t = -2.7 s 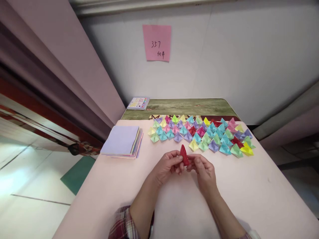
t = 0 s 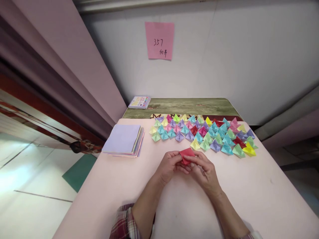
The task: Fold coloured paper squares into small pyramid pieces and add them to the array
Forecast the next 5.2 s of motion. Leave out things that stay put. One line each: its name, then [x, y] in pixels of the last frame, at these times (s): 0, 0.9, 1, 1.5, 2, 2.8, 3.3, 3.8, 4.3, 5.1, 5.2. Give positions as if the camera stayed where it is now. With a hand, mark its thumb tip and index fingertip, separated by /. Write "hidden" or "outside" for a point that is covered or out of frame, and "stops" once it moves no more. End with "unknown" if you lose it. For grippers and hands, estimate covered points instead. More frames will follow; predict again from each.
red origami pyramid: [186, 155] [187, 157] [186, 156] [186, 156] [184, 164] [186, 154] [188, 155] [189, 156] [189, 161] [186, 154] [186, 155]
left hand: [187, 156]/[190, 160] [190, 161]/[190, 161] [190, 161]/[189, 160] [187, 159]/[188, 159] [186, 155]/[185, 164] [189, 158]/[188, 157] [190, 160]/[189, 153] [190, 162]/[193, 156] [187, 159]/[187, 162] stops
right hand: [193, 163]/[185, 157] [188, 162]/[186, 155] [187, 162]/[187, 156] [189, 160]/[190, 162] [188, 161]/[187, 164] [193, 160]/[190, 153] [192, 158]/[190, 157] [193, 158]/[189, 157] [194, 158]/[192, 162] [190, 159]/[188, 154] [191, 160]/[187, 156]

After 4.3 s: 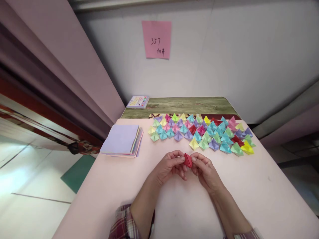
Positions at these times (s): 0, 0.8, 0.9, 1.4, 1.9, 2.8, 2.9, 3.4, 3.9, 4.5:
red origami pyramid: [188, 160] [184, 154] [184, 154] [186, 155] [185, 155] [185, 162] [184, 163] [183, 171] [186, 168] [189, 174]
left hand: [186, 158]/[186, 161] [188, 158]/[186, 161] [187, 158]/[186, 160] [187, 160]/[188, 161] [187, 157]/[186, 159] [187, 156]/[184, 162] [183, 153]/[181, 161] [179, 156]/[177, 159] [187, 166]/[185, 165] [186, 172]/[188, 176]
right hand: [192, 157]/[191, 161] [189, 158]/[187, 154] [190, 159]/[186, 155] [188, 159]/[188, 154] [188, 158]/[187, 157] [188, 158]/[186, 164] [191, 156]/[187, 159] [188, 167]/[187, 162] [188, 163]/[189, 165] [192, 168]/[192, 171]

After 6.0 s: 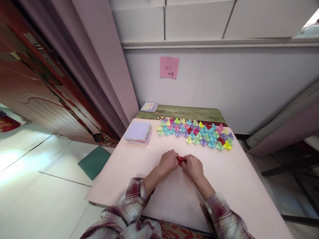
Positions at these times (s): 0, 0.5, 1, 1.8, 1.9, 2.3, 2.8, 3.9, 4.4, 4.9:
red origami pyramid: [180, 160] [182, 160] [182, 158] [182, 154] [183, 147] [180, 138] stops
left hand: [177, 160]/[179, 162] [179, 161]/[179, 161] [179, 158]/[180, 159] [169, 154]/[171, 151] [164, 155]/[166, 153] [162, 157]/[165, 159] [162, 157]/[165, 158] [145, 140]/[141, 136] stops
right hand: [184, 162]/[183, 163] [185, 161]/[184, 163] [185, 160]/[184, 161] [186, 154]/[185, 156] [187, 148]/[186, 150] [184, 138]/[184, 140] [186, 156]/[185, 161] [185, 163]/[184, 164] stops

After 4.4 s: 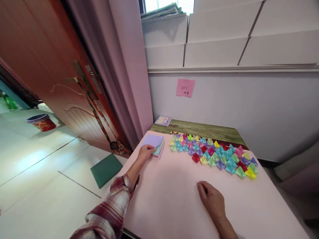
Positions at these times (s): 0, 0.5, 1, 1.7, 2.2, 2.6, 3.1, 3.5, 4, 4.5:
lavender paper square: [152, 141] [152, 142] [152, 142] [152, 141] [153, 143] [156, 141] [192, 185] stops
left hand: [156, 149]/[154, 149] [158, 151]/[155, 148] [158, 150]/[154, 147] [155, 148]/[153, 149] [154, 146]/[152, 148] [160, 152]/[163, 151] [183, 196]/[188, 199] [179, 191]/[181, 185] [184, 191]/[188, 189] [188, 194]/[190, 195]
right hand: [200, 185]/[198, 186] [200, 185]/[198, 186] [200, 185]/[199, 186] [200, 185]/[199, 186] [200, 184]/[199, 186] [200, 184]/[198, 185] [209, 200]/[200, 186] [201, 193]/[201, 195] [202, 188]/[205, 180] [195, 188]/[201, 187]

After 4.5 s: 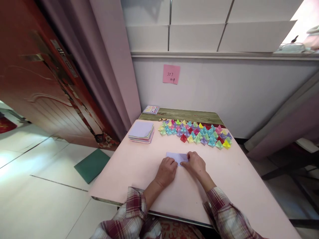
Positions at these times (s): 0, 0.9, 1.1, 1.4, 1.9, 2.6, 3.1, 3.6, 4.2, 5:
lavender paper square: [178, 159] [187, 156] [186, 155] [186, 155] [185, 153] [191, 155] [192, 157] [193, 160] [195, 156] [198, 162]
left hand: [177, 166]/[179, 167] [189, 155]/[187, 154] [189, 154]/[185, 153] [189, 156]/[185, 153] [189, 154]/[187, 155] [191, 155]/[191, 156] [190, 153]/[189, 155] [196, 155]/[193, 157] [198, 159]/[194, 160] [197, 161]/[198, 161]
right hand: [183, 162]/[188, 160] [192, 160]/[193, 156] [195, 156]/[194, 154] [198, 161]/[194, 152] [196, 160]/[197, 159] [196, 159]/[195, 161] [196, 160]/[194, 162] [195, 161]/[194, 163] [198, 158]/[197, 160] [200, 159]/[196, 161]

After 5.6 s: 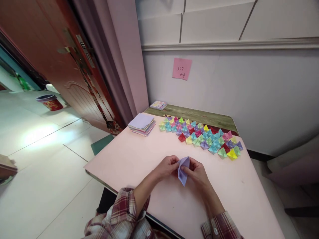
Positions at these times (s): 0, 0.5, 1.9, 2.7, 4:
left hand: [183, 163]/[181, 165] [180, 157]/[181, 163] [179, 163]/[182, 157] [180, 168]/[184, 162] [178, 165]/[179, 160]
right hand: [182, 166]/[182, 163] [186, 165]/[185, 165] [186, 160]/[187, 160] [189, 165]/[188, 165] [185, 163]/[189, 163]

